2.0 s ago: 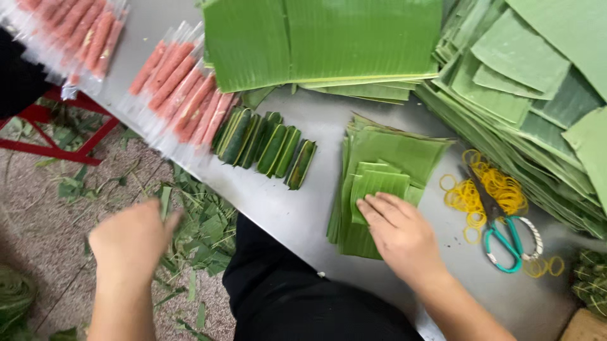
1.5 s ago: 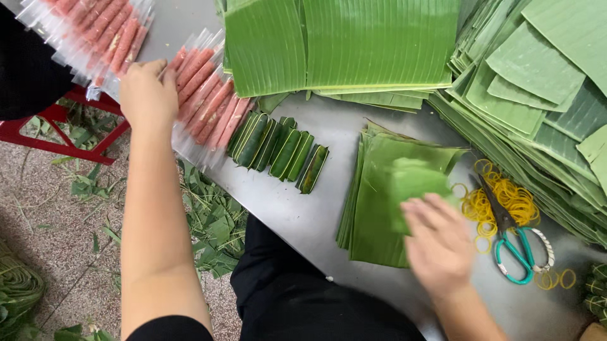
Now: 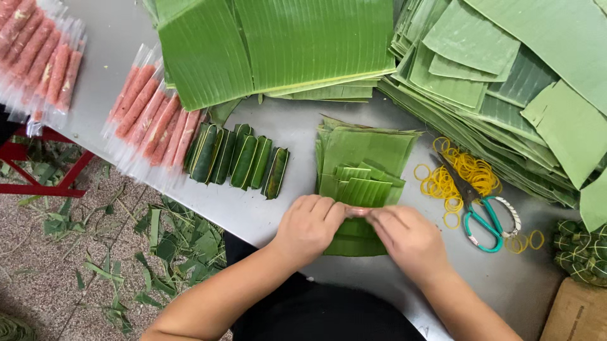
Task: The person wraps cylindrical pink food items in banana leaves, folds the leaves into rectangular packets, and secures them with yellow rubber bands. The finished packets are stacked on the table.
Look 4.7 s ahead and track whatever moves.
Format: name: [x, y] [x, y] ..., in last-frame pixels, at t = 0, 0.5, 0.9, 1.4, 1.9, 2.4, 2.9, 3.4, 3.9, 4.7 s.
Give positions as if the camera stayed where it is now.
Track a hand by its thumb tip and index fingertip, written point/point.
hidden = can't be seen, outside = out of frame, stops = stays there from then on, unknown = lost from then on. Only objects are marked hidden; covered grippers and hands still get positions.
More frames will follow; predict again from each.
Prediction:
small folded banana leaf pieces: [364, 193] [368, 184] [366, 180] [355, 196] [350, 211] [355, 204] hidden hidden hidden hidden
banana leaf wrapper: [362, 180] [362, 180] [362, 180] [362, 189] [360, 188] [361, 189] [363, 189] [369, 178] [369, 158] [351, 207]
left hand: [343, 218]/[341, 207] [359, 199]/[355, 185] [357, 193]/[353, 181] [334, 256]/[343, 243] [325, 258]/[333, 245] [348, 225]/[353, 210] [355, 224]/[357, 206] [360, 195]/[360, 182] [360, 172]/[363, 142] [364, 221]/[357, 203]
right hand: [369, 224]/[373, 212] [376, 213]/[375, 199] [372, 200]/[373, 183] [366, 217]/[367, 195] [363, 243]/[359, 212] [365, 238]/[365, 207] [365, 226]/[366, 204] [366, 207]/[370, 187] [371, 181]/[375, 155] [368, 209]/[365, 186]

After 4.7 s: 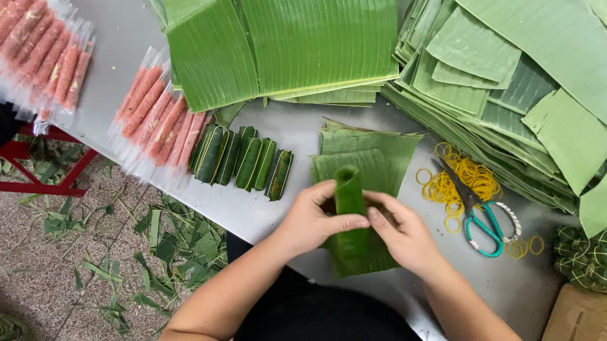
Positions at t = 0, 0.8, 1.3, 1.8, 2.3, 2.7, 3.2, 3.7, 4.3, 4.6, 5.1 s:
banana leaf wrapper: [350, 210] [359, 240] [362, 267] [356, 255] [366, 266] [374, 257] [359, 257] [362, 262] [324, 200] [357, 247] [356, 231]
yellow rubber band: hidden hidden hidden hidden hidden hidden [423, 174] [378, 222] [343, 223] [374, 216] [362, 237]
left hand: [363, 223]/[355, 206] [351, 278]/[353, 200] [351, 275]/[365, 235] [359, 270]/[368, 238] [354, 290]/[376, 232] [373, 298]/[373, 222] [356, 304]/[353, 211] [354, 305]/[357, 218] [329, 231]/[341, 181] [367, 260]/[344, 227] [361, 273]/[353, 190]
right hand: [367, 212]/[364, 189] [368, 272]/[365, 223] [358, 278]/[354, 261] [355, 282]/[355, 254] [382, 239]/[370, 235] [390, 225]/[372, 230] [421, 179]/[425, 178] [374, 246]/[372, 249] [361, 275]/[366, 268] [381, 225]/[369, 194] [371, 252]/[357, 208]

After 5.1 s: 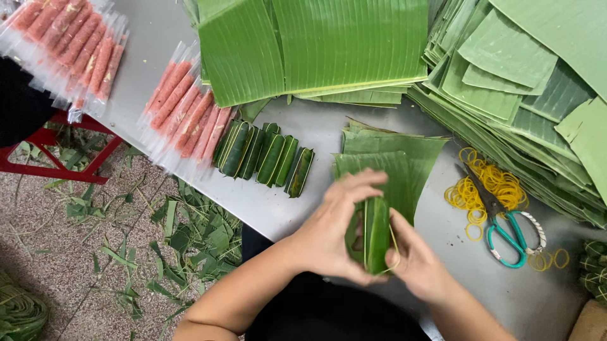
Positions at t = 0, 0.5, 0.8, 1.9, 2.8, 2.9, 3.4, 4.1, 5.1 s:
banana leaf wrapper: [376, 235] [312, 204] hidden hidden hidden hidden hidden [291, 170] [291, 170]
large banana leaf with pale rib: [315, 49] [315, 49] [316, 47] [412, 145] [405, 174] [396, 172] [435, 177] [552, 119] [418, 41]
torn banana leaf strips: hidden hidden hidden hidden hidden hidden [271, 140] [127, 165] [368, 236]
left hand: [379, 277]/[376, 193] [303, 235]/[319, 176] [304, 212]/[311, 185] [330, 149]/[346, 147] [334, 173]/[344, 162] [319, 165]/[335, 158] [262, 148]/[288, 125] [103, 168]/[107, 136] [363, 216]/[380, 221]
right hand: [390, 257]/[376, 212] [362, 152]/[361, 145] [341, 92]/[350, 59] [393, 198]/[386, 197] [401, 205]/[393, 208] [398, 211]/[393, 227] [419, 229]/[413, 247] [496, 142]/[462, 161] [389, 248]/[397, 216]

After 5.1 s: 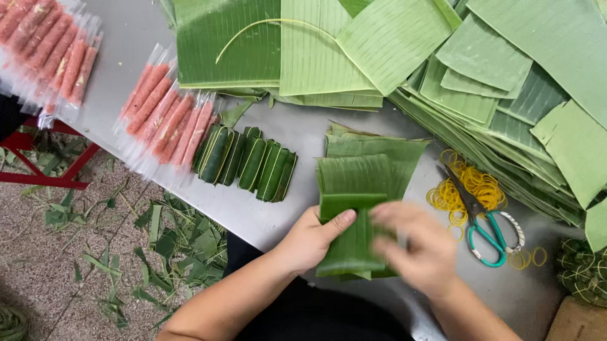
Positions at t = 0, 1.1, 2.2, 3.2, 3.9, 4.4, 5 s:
torn banana leaf strips: [353, 234] [361, 268] [362, 198] [356, 200] [358, 199] [357, 196] [355, 186]
pink sausage in clear plastic sleeve: hidden hidden [188, 181] [203, 139] [353, 222] [355, 219] hidden
left hand: [347, 214]/[364, 219] [360, 274]/[366, 257] [215, 174]/[205, 167] [227, 170]/[217, 156] [337, 216]/[326, 220] [344, 236]/[346, 215] [347, 206]/[345, 193]
right hand: [372, 246]/[379, 214] [354, 273]/[357, 228] [350, 238]/[338, 218] [337, 243]/[337, 213] [375, 229]/[386, 243] [364, 238]/[362, 219] [362, 212]/[359, 195]

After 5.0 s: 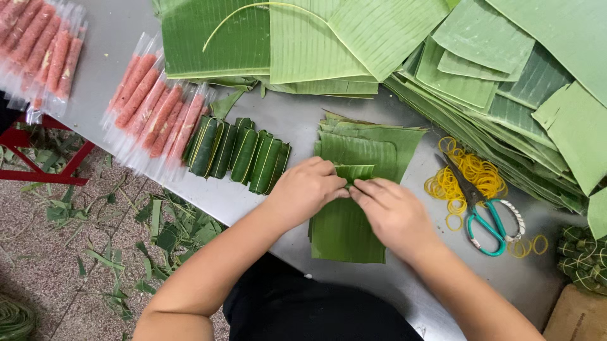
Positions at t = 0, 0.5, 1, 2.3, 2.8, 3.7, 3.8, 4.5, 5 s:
torn banana leaf strips: [353, 178] [348, 208] [362, 205] hidden hidden hidden hidden hidden hidden
banana leaf wrapper: [353, 201] [357, 193] [359, 189] [367, 167] [367, 143] [360, 245] [359, 246] [373, 255] [367, 253]
left hand: [345, 199]/[342, 186] [336, 253]/[338, 247] [348, 216]/[348, 207] [350, 181]/[355, 164] [352, 157]/[355, 120] [346, 271]/[358, 188] [344, 278]/[356, 191] [354, 262]/[370, 246] [350, 289]/[366, 217]
right hand: [360, 205]/[357, 187] [361, 228]/[353, 209] [362, 223]/[365, 205] [372, 188]/[368, 165] [370, 162]/[375, 133] [351, 270]/[357, 219] [357, 272]/[361, 224] [366, 268]/[362, 254] [385, 232]/[381, 214]

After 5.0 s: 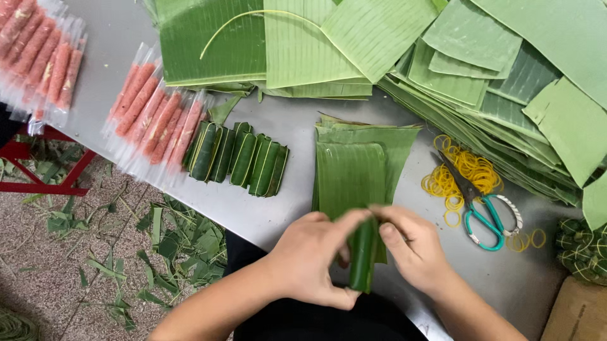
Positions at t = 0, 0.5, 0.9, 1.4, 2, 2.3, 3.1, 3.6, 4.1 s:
banana leaf wrapper: [362, 254] [373, 246] [381, 263] [367, 259] [354, 238] [356, 223] [360, 220] [327, 270] [231, 164]
yellow rubber band: hidden hidden hidden [451, 216] [365, 218] [349, 229] [353, 223] [323, 269] [231, 160]
left hand: [349, 290]/[362, 218] [348, 249]/[377, 219] [370, 293]/[380, 228] [362, 299]/[360, 213] [344, 274]/[345, 197] [352, 264]/[356, 191] [368, 254]/[344, 187] [309, 304]/[332, 218] [259, 206]/[257, 175]
right hand: [381, 233]/[377, 215] [383, 231]/[372, 219] [402, 240]/[386, 232] [449, 229]/[454, 224] [390, 237]/[377, 231] [358, 265]/[365, 262] [372, 258]/[357, 225] [370, 223]/[363, 227] [378, 85]/[371, 73]

